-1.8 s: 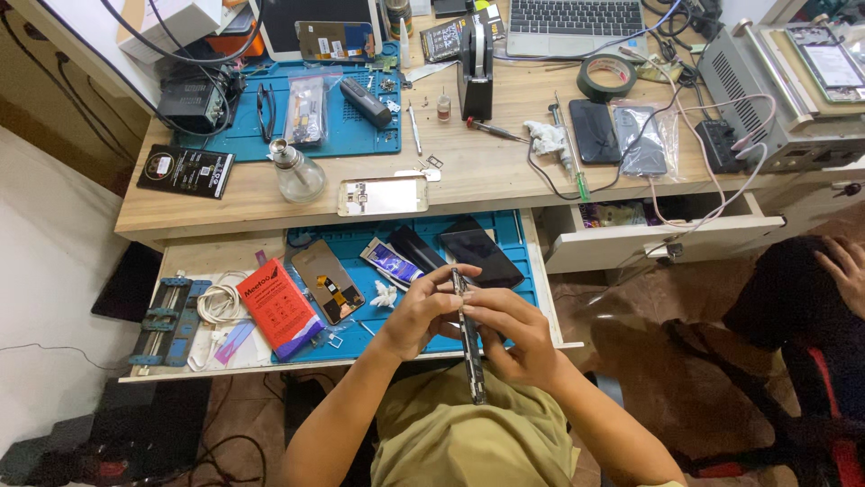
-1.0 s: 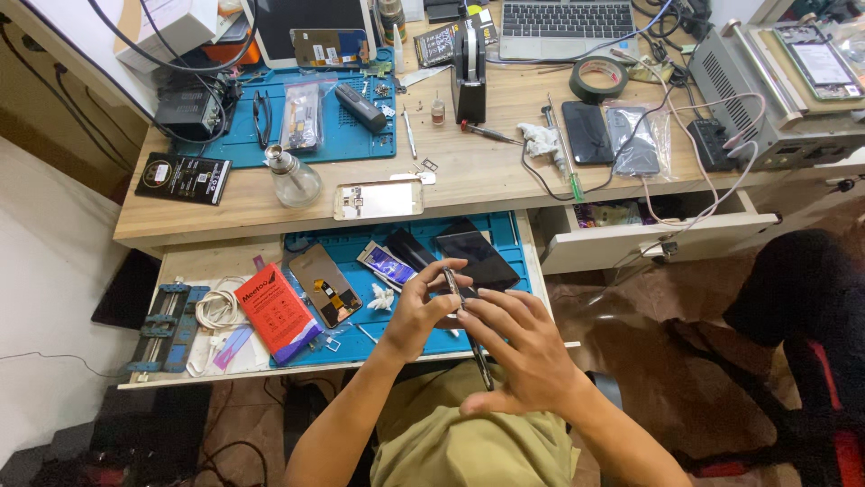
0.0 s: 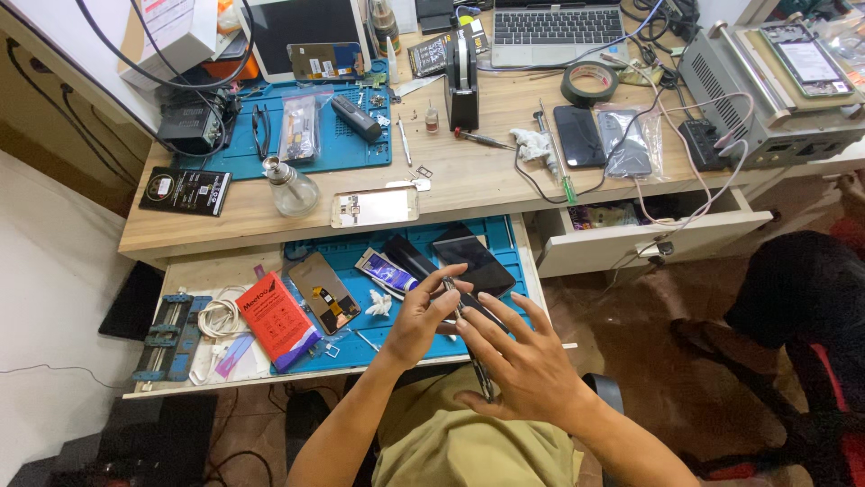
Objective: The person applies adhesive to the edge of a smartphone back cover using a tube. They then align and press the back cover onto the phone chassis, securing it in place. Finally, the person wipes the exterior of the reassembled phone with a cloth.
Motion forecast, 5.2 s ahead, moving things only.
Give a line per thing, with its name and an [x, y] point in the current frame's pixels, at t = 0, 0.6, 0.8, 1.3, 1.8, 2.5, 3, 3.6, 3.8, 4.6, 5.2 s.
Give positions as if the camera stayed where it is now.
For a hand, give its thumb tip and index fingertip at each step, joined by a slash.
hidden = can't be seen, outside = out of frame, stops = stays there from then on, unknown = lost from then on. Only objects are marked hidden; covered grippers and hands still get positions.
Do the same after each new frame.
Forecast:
smartphone chassis with black screen: [469, 341] [463, 355] [462, 361] [461, 362] [457, 363] [431, 356] [423, 342] [438, 324] stops
left hand: [455, 292]/[467, 269] [469, 296]/[491, 286] [471, 299]/[496, 290] [476, 304]/[498, 297] [479, 302]/[503, 298] [469, 298]/[479, 304] [451, 316]/[463, 326] [453, 324]/[465, 321] stops
right hand: [453, 394]/[459, 323] [478, 324]/[471, 316] [473, 324]/[466, 316] [475, 325]/[470, 324] [475, 331]/[473, 326] [471, 323]/[468, 328] [471, 322]/[464, 329] [462, 321]/[460, 320] [466, 320]/[462, 322] [469, 322]/[468, 318] [475, 318]/[468, 323]

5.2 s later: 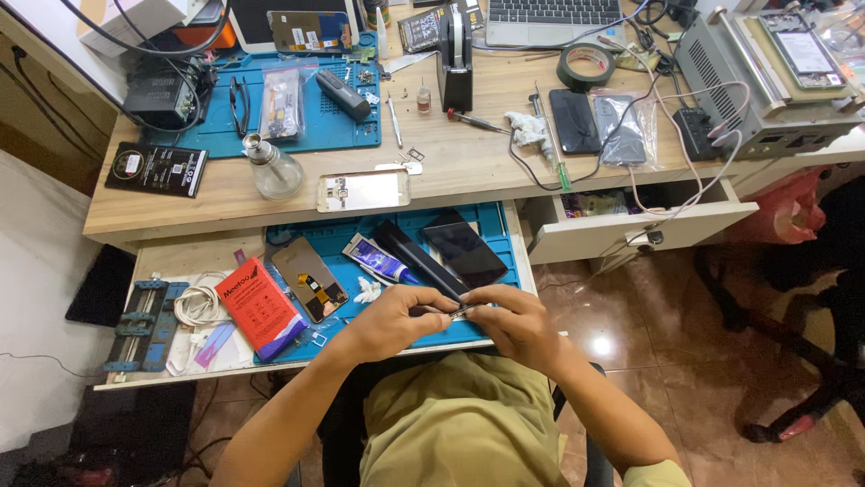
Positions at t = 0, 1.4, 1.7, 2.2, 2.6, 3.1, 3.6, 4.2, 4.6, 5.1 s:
smartphone chassis with black screen: [443, 314] [443, 314] [443, 314] [425, 334] [429, 330] [439, 323] [441, 320] [442, 315] stops
right hand: [475, 311]/[468, 315] [473, 307]/[464, 312] [471, 308]/[457, 312] [473, 302]/[467, 301] [475, 299]/[470, 300] [481, 305]/[473, 311] [479, 305]/[472, 312] [479, 310]/[468, 317] [481, 308]/[469, 320] [473, 305]/[470, 291]

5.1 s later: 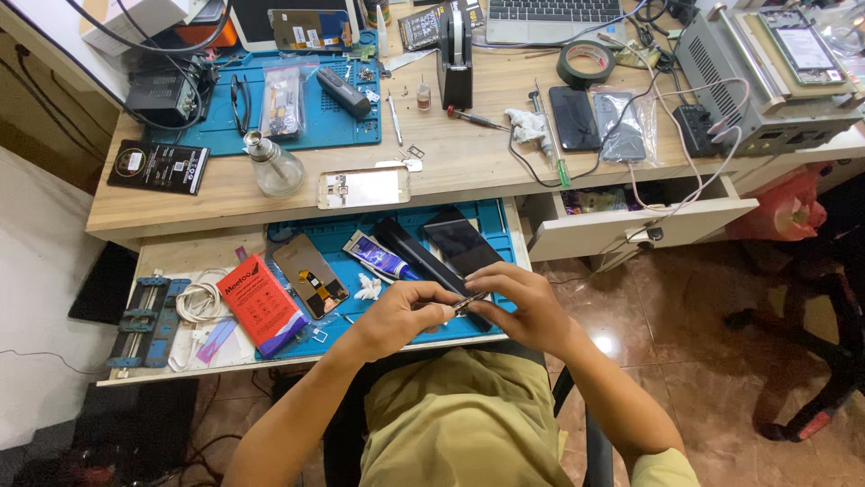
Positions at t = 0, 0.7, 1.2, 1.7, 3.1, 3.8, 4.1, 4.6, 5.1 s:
smartphone chassis with black screen: [446, 313] [439, 323] [429, 332] [430, 297] [435, 275] [406, 279] [399, 278] [397, 252] [394, 240]
left hand: [448, 312]/[460, 305] [451, 309]/[464, 304] [449, 303]/[464, 302] [422, 268]/[433, 270] [388, 281]/[398, 262] [374, 272]/[392, 250] [368, 267]/[389, 247] [371, 264]/[346, 239] [356, 252]/[336, 229]
right hand: [471, 300]/[468, 286] [474, 301]/[462, 306] [469, 293]/[461, 281] [467, 290]/[477, 249] [471, 307]/[464, 278] [427, 340]/[423, 312] [411, 336]/[408, 308] [437, 288]/[437, 261] [437, 262]/[428, 249]

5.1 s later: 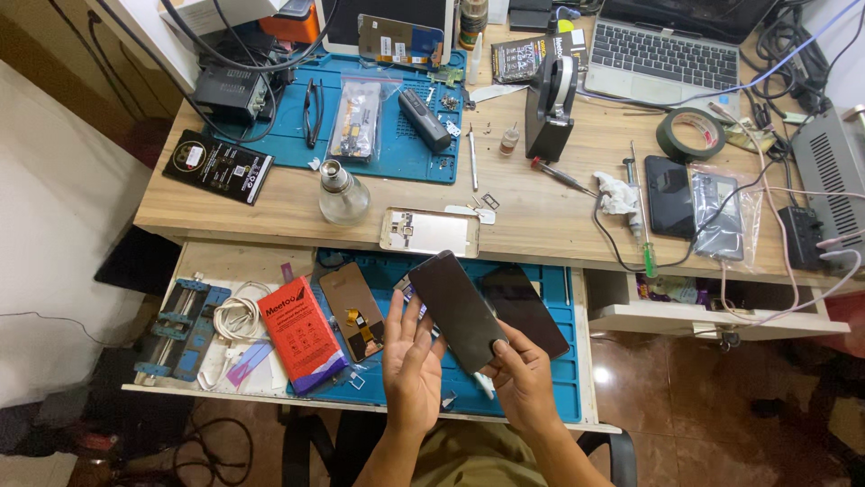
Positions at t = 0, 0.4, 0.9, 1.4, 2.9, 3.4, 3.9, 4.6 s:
smartphone chassis with black screen: [458, 311] [461, 305] [466, 301] [431, 305] [375, 318] [423, 292] [438, 261] [432, 232]
gold phone back cover: [428, 233] [428, 233] [428, 233] [428, 233] [434, 230] [486, 230] [502, 239] [554, 226]
left hand: [423, 331]/[399, 289] [428, 325]/[409, 285] [433, 317]/[416, 278] [397, 306]/[420, 276] [335, 310]/[354, 269] [387, 278]/[407, 245] [403, 245]/[423, 215] [393, 221]/[411, 190]
right hand: [499, 342]/[488, 318] [498, 337]/[489, 314] [499, 335]/[491, 315] [451, 368]/[449, 344] [453, 247]/[446, 242] [515, 242]/[511, 232] [540, 242]/[537, 221] [561, 249]/[566, 216]

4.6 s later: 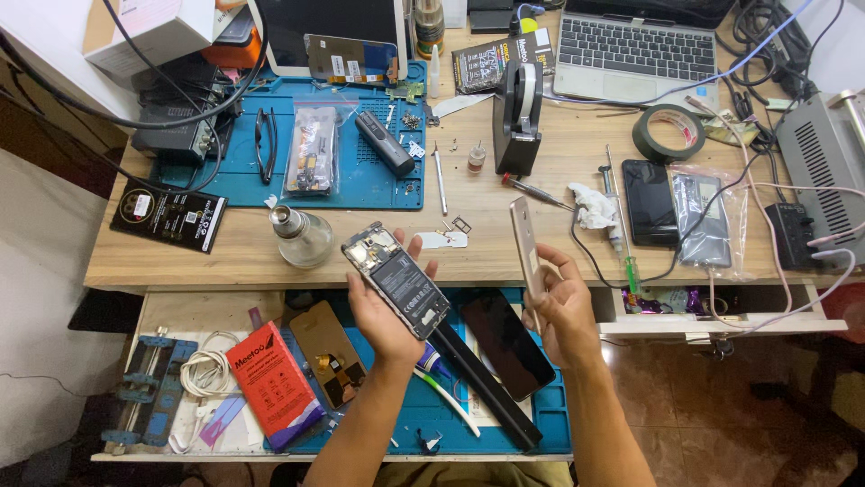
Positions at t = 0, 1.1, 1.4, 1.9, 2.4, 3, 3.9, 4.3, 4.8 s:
smartphone chassis with black screen: [396, 280] [430, 295] [434, 298] [437, 298] [440, 297] [473, 322] [479, 329] [471, 323] [435, 301]
gold phone back cover: [527, 261] [450, 287] [445, 290] [445, 292] [442, 294] [475, 322] [480, 329] [472, 323] [435, 299]
left hand: [351, 275]/[371, 234] [397, 296]/[424, 256] [400, 297]/[426, 255] [398, 299]/[420, 256] [456, 296]/[420, 260] [488, 320]/[465, 265] [487, 322]/[490, 282] [476, 321]/[471, 267] [447, 297]/[408, 256]
right hand: [533, 293]/[538, 249] [455, 327]/[461, 280] [450, 326]/[452, 281] [448, 326]/[450, 283] [454, 328]/[441, 287] [484, 275]/[463, 252] [481, 267]/[464, 266] [480, 263]/[472, 258] [459, 342]/[450, 318]

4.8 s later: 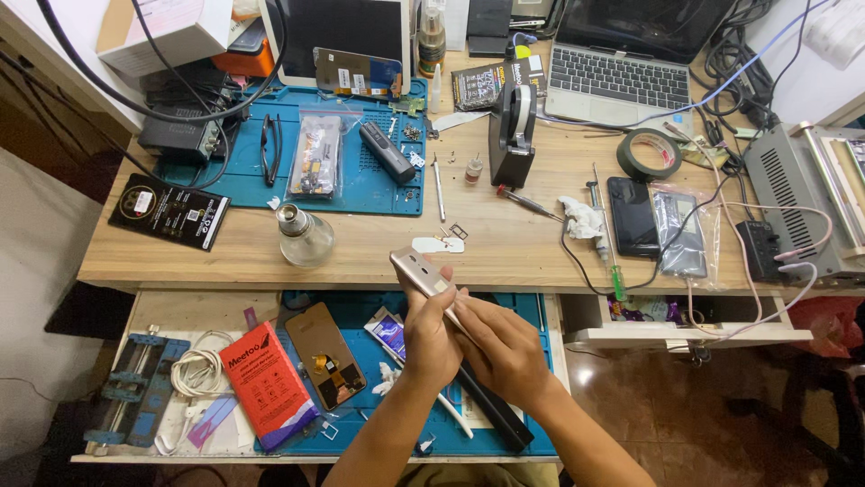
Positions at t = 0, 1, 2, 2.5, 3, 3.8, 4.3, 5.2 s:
smartphone chassis with black screen: [438, 295] [477, 319] [470, 310] [467, 309] [464, 302] [475, 318] [490, 343] [491, 326]
gold phone back cover: [438, 292] [478, 302] [471, 289] hidden hidden hidden [492, 305] [492, 312]
left hand: [449, 292]/[410, 255] [425, 281]/[430, 269] [428, 289]/[430, 278] [424, 282]/[424, 283] [419, 279]/[421, 282] [450, 290]/[457, 281] [488, 315]/[496, 309] [484, 317]/[495, 309]
right hand: [462, 332]/[454, 308] [519, 335]/[501, 314] [528, 319]/[521, 307] [526, 310]/[529, 286] [509, 321]/[533, 268] [500, 315]/[491, 305] [505, 307]/[495, 290] [503, 312]/[495, 305]

